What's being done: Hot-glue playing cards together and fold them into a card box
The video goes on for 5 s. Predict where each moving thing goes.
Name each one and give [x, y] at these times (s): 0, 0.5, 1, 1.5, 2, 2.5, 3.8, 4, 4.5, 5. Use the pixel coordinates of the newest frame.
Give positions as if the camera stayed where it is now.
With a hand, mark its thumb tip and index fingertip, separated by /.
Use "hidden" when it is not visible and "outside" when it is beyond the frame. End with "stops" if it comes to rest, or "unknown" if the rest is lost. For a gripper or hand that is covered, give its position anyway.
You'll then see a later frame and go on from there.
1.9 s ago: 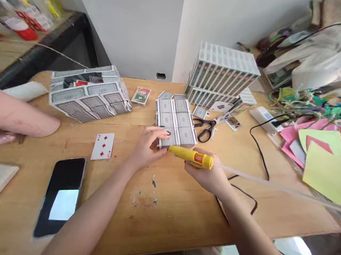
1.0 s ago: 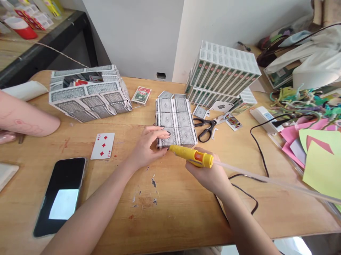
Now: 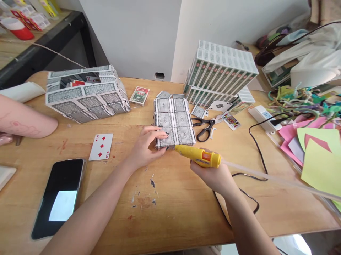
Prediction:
yellow hot glue gun: [201, 157] [204, 157] [200, 156] [204, 156] [213, 156] [207, 157] [211, 158] [212, 158] [215, 159] [219, 158]
right hand: [194, 164]/[195, 163] [197, 165]/[198, 165] [194, 164]/[195, 163] [197, 164]/[200, 164] [202, 162]/[205, 163] [198, 164]/[200, 163] [203, 165]/[207, 165] [204, 165]/[208, 165] [206, 165]/[210, 166] [209, 164]/[215, 166]

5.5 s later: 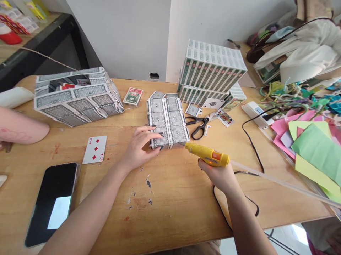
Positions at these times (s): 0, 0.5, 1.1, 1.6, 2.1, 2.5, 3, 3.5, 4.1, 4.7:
yellow hot glue gun: [210, 155] [208, 154] [207, 155] [207, 155] [209, 154] [207, 155] [207, 154] [207, 154] [212, 153] [217, 154]
left hand: [158, 145]/[161, 139] [169, 144]/[177, 138] [175, 143]/[178, 142] stops
right hand: [201, 162]/[206, 164] [200, 161]/[203, 162] [199, 162]/[204, 164] [200, 163]/[207, 164] [201, 162]/[206, 163] [202, 163]/[206, 164] [202, 162]/[207, 163] [201, 163]/[207, 164] [206, 162]/[211, 164] [210, 163]/[217, 165]

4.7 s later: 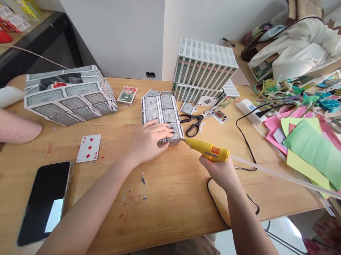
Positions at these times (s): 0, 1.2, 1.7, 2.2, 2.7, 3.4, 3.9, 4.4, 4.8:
yellow hot glue gun: [210, 150] [208, 150] [211, 151] [209, 151] [211, 151] [211, 151] [213, 151] [225, 150] [229, 146]
right hand: [203, 159]/[210, 160] [203, 160]/[209, 161] [204, 160]/[211, 161] [203, 161]/[209, 162] [204, 160]/[210, 162] [205, 161]/[210, 161] [205, 160]/[211, 161] [209, 153]/[213, 157] [213, 148]/[216, 151]

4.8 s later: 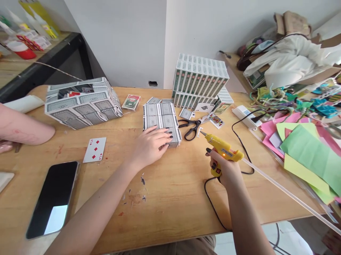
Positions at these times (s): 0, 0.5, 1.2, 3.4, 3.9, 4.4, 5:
yellow hot glue gun: [224, 149] [273, 141] [216, 138] hidden hidden [210, 143] [211, 143]
left hand: [167, 142]/[172, 143] [167, 143]/[172, 142] [169, 143]/[174, 141] [173, 145]/[174, 142] [173, 145]/[174, 142] [173, 145]/[174, 141] [167, 147]/[167, 136]
right hand: [208, 150]/[212, 153] [251, 139]/[255, 141] [204, 138]/[207, 141] unknown

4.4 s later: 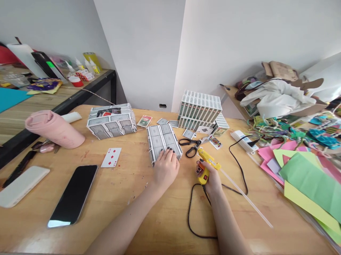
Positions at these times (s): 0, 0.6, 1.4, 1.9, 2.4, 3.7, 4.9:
yellow hot glue gun: [208, 161] [208, 160] [207, 160] [208, 161] hidden [196, 141] [191, 155]
small flat playing-card box: [164, 143] [164, 143] [164, 143] [164, 144] [164, 144] [151, 151] [157, 150]
left hand: [175, 159]/[177, 156] [170, 160]/[171, 150] [164, 153]/[162, 157] [129, 161]/[134, 153] [108, 142]/[111, 153] [135, 165]/[129, 152] [170, 159]/[172, 151]

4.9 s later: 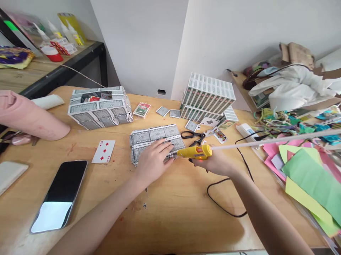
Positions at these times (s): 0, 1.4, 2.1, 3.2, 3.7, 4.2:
yellow hot glue gun: [196, 152] [200, 147] [205, 145] [197, 147] stops
right hand: [194, 161]/[194, 163] [204, 157]/[209, 155] [210, 155]/[212, 152] [183, 153]/[186, 146] [183, 153]/[185, 149] [184, 153]/[184, 149]

